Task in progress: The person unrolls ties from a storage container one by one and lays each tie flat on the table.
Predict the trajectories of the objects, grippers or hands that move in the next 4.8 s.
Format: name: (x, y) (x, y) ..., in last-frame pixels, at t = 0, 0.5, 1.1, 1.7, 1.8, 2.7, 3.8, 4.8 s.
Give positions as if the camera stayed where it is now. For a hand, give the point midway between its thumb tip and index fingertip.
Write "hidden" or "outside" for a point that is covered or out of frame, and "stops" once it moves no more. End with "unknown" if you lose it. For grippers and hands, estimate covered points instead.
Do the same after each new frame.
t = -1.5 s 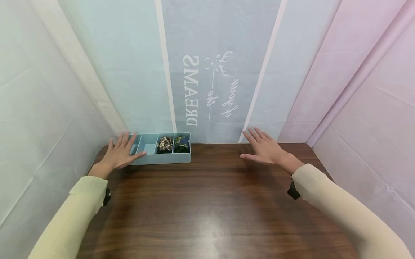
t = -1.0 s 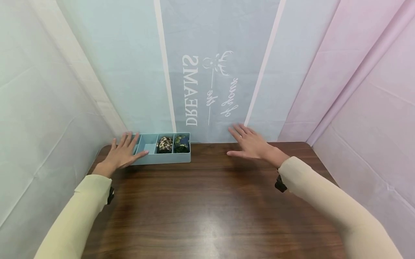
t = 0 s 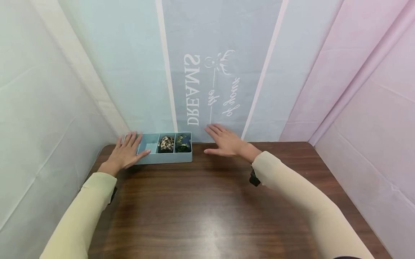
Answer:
right hand: (208, 139) (198, 141) (190, 142) (185, 141) (184, 140) (181, 141) (181, 141) (181, 137)

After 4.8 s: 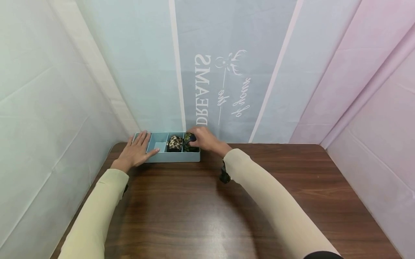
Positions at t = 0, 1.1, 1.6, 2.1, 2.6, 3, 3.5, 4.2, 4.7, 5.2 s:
navy tie with green floral pattern: (190, 142) (197, 141) (202, 146) (207, 156) (211, 165) (215, 172) (215, 175) stops
left hand: (155, 142) (155, 142) (155, 142) (155, 142) (154, 142) (155, 141) (156, 141) (176, 151) (190, 160) (203, 171)
right hand: (189, 137) (197, 134) (201, 141) (205, 150) (211, 160) (214, 166) (214, 171) (213, 172) stops

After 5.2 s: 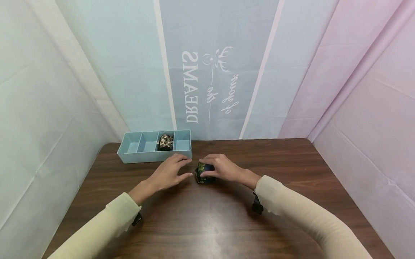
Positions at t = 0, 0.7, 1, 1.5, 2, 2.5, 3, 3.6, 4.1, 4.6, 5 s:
navy tie with green floral pattern: (205, 173) (204, 173) (204, 173) (204, 173) (205, 173) (208, 172) (211, 173) (215, 172) (217, 173) stops
left hand: (194, 168) (199, 175) (200, 174) (200, 176) (200, 178) (201, 178) (201, 178) (210, 176) (212, 180) stops
right hand: (202, 170) (200, 170) (200, 171) (201, 171) (202, 172) (208, 168) (212, 171) (220, 170) (220, 169) (223, 167) (224, 170)

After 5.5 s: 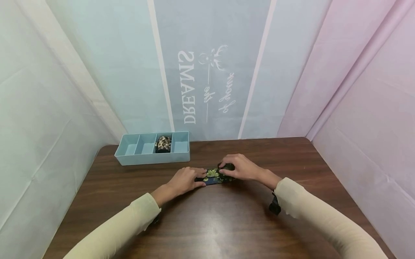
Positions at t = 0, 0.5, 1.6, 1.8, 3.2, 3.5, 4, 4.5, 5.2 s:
left hand: (209, 181) (208, 181) (203, 181) (203, 181) (219, 178) stops
right hand: (223, 171) (226, 169) (236, 167) (236, 168) (236, 169) (235, 170) (236, 171) (239, 169) (242, 168)

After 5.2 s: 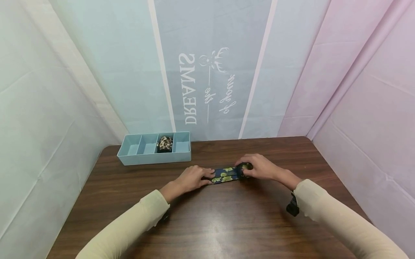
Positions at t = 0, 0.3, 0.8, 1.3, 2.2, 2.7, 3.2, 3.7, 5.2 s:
navy tie with green floral pattern: (225, 174) (225, 174) (224, 174) (224, 175) (225, 174) (233, 173) (235, 174) (233, 174) (223, 174)
left hand: (217, 180) (215, 180) (213, 180) (212, 180) (216, 178) (235, 173) (236, 177) (233, 178) (220, 179)
right hand: (242, 169) (243, 168) (243, 171) (249, 169) (254, 168) stops

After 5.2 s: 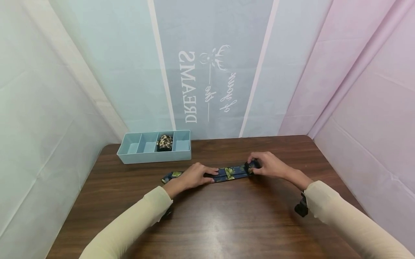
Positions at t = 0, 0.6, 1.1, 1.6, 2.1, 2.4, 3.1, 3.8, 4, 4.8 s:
navy tie with green floral pattern: (224, 173) (219, 174) (217, 173) (221, 173) (232, 172) (232, 172) (228, 173) (224, 173) (222, 173) (216, 174)
left hand: (220, 178) (214, 178) (212, 179) (220, 175) (233, 176) (232, 176) (228, 177) (222, 178) (221, 179) (214, 178)

